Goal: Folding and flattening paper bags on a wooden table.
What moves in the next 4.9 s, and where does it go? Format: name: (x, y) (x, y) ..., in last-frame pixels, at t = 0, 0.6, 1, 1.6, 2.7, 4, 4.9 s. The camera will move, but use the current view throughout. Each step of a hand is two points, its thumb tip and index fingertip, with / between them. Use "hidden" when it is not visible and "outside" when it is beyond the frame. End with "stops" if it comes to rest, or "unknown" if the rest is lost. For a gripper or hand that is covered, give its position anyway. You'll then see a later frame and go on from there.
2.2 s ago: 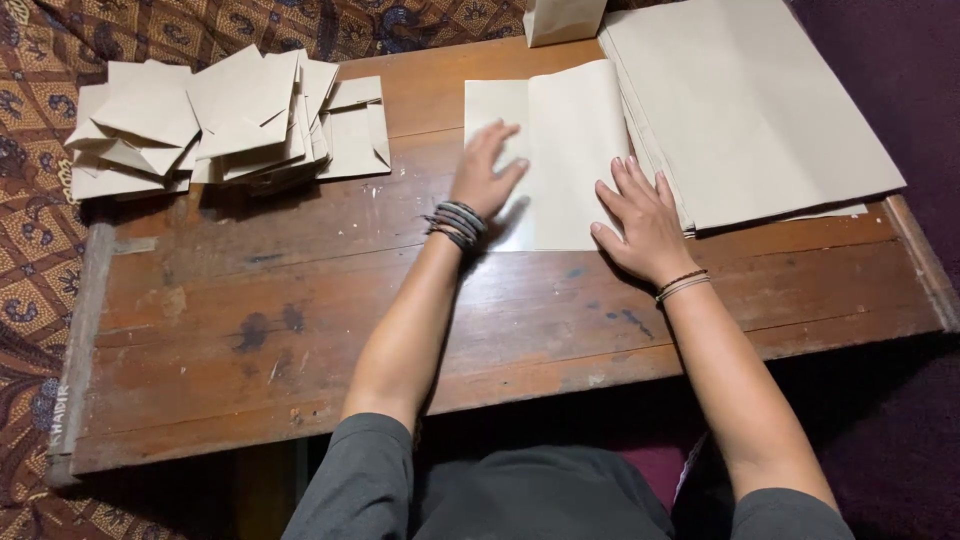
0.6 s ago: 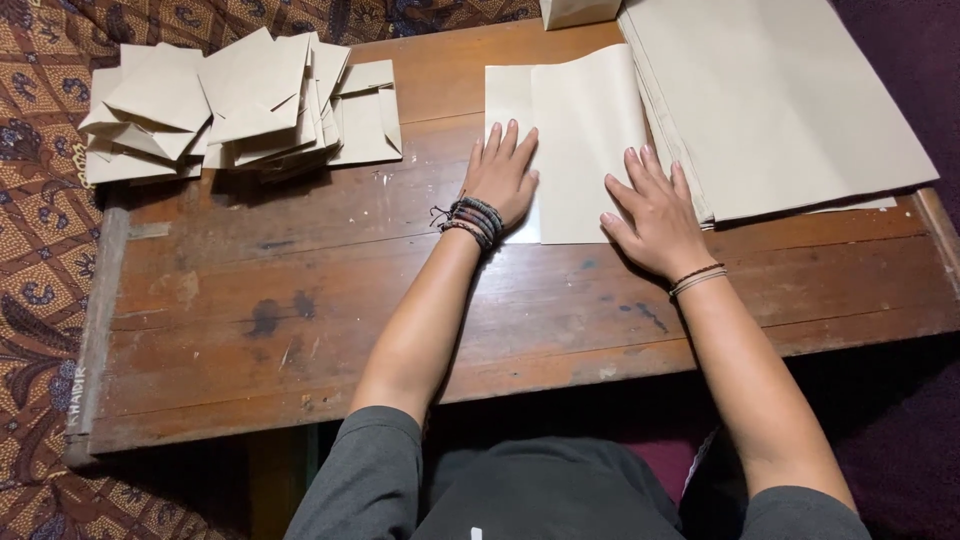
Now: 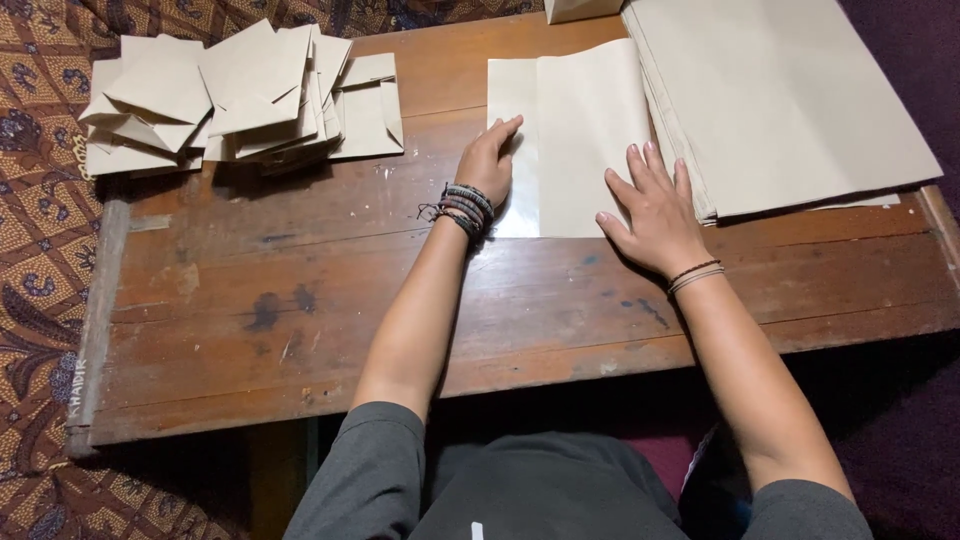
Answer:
folded beige paper sheet: (571, 144) (568, 143) (567, 143) (568, 142) (568, 141) (550, 134) (550, 132)
left hand: (505, 155)/(521, 118) (491, 160)/(501, 122) (491, 159)/(505, 128) (464, 141)/(469, 102) (546, 197)/(538, 144) (529, 191)/(517, 139) (526, 188)/(521, 137)

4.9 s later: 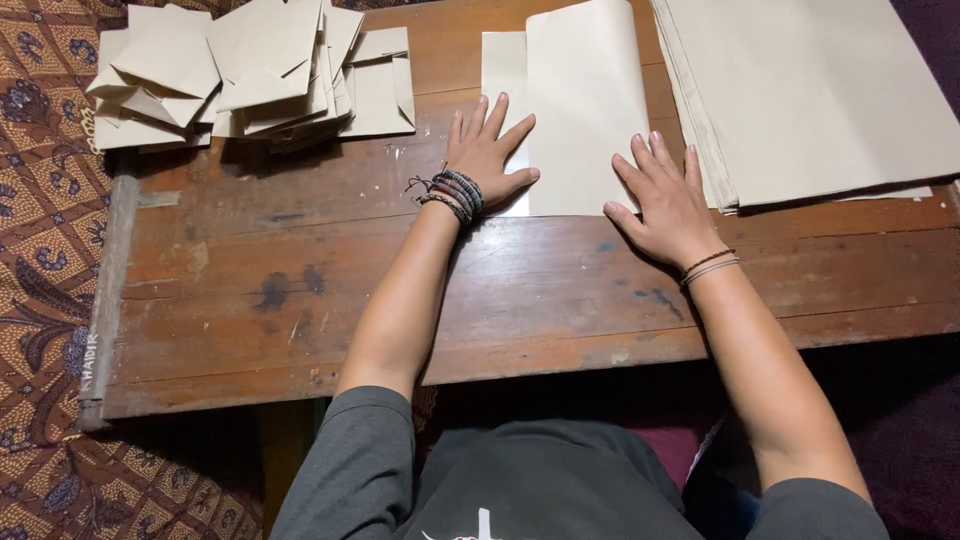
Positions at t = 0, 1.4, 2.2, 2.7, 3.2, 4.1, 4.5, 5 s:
left hand: (539, 173)/(535, 119) (493, 121)/(488, 79) (569, 187)/(551, 121) (570, 188)/(550, 123) (569, 187)/(549, 123) (516, 114)/(514, 85) (568, 186)/(551, 122) (571, 190)/(551, 125)
right hand: (607, 205)/(614, 160) (582, 147)/(614, 103) (580, 145)/(613, 102) (582, 91)/(617, 53) (592, 73)/(630, 37) (562, 139)/(587, 93) (564, 134)/(596, 87) (590, 121)/(629, 86)

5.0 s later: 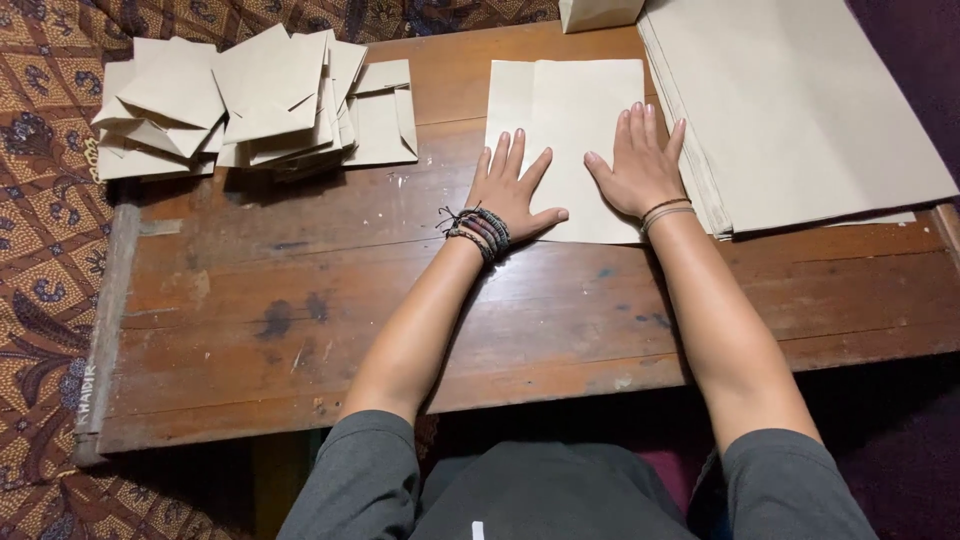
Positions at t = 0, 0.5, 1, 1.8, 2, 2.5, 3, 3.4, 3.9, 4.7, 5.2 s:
folded beige paper sheet: (567, 148) (567, 148) (565, 150) (550, 154) (550, 154) (553, 157) (556, 163) (559, 169) (570, 175) (571, 179) (533, 180)
left hand: (569, 215)/(548, 153) (569, 214)/(548, 152) (567, 215)/(545, 155) (566, 226)/(537, 165) (566, 227)/(538, 165) (569, 227)/(542, 166) (569, 235)/(542, 172) (572, 238)/(545, 177) (581, 248)/(557, 183) (579, 255)/(556, 189) (545, 256)/(518, 191)
right hand: (587, 149)/(623, 116) (594, 227)/(629, 180) (607, 289)/(638, 236) (588, 170)/(618, 132) (592, 172)/(621, 136) (559, 203)/(579, 159) (594, 219)/(627, 176) (598, 229)/(629, 185) (577, 224)/(597, 177) (596, 240)/(623, 188) (597, 235)/(623, 184)

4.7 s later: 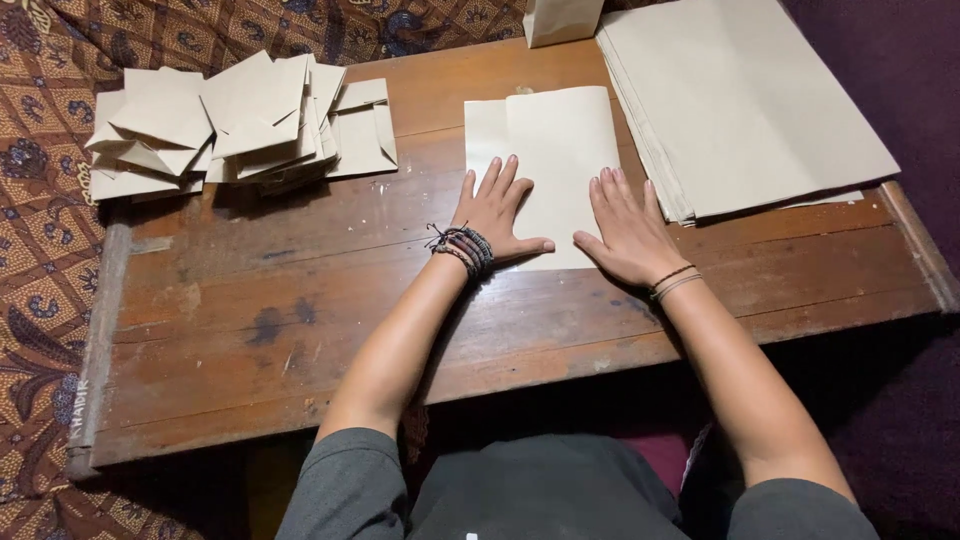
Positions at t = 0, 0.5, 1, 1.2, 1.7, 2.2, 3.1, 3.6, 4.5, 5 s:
folded beige paper sheet: (543, 177) (507, 179) stops
left hand: (555, 248)/(530, 188) (523, 250)/(494, 191) stops
right hand: (570, 232)/(592, 183) (569, 226)/(591, 179) (500, 190)/(520, 146) (524, 174)/(549, 134) (545, 147)/(569, 120) (542, 129)/(556, 97) (573, 245)/(580, 195) (594, 274)/(593, 225) (574, 309)/(577, 245) (607, 270)/(594, 235)

